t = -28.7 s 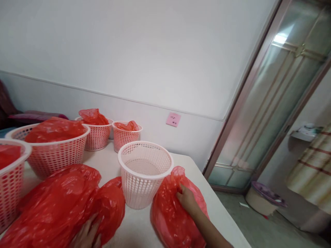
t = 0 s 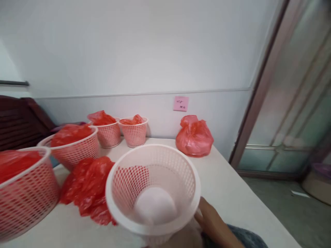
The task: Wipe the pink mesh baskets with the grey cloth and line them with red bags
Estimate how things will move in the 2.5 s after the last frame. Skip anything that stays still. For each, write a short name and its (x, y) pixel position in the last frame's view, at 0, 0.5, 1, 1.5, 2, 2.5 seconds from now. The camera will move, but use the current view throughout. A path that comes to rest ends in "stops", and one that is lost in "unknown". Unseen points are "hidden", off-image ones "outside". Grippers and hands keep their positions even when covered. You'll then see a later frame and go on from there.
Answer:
pink mesh basket: (154, 195) (162, 190) (162, 190) (154, 190) (148, 194) (151, 192)
grey cloth: (247, 238) (247, 238) (247, 238) (237, 245) (231, 244) (221, 234)

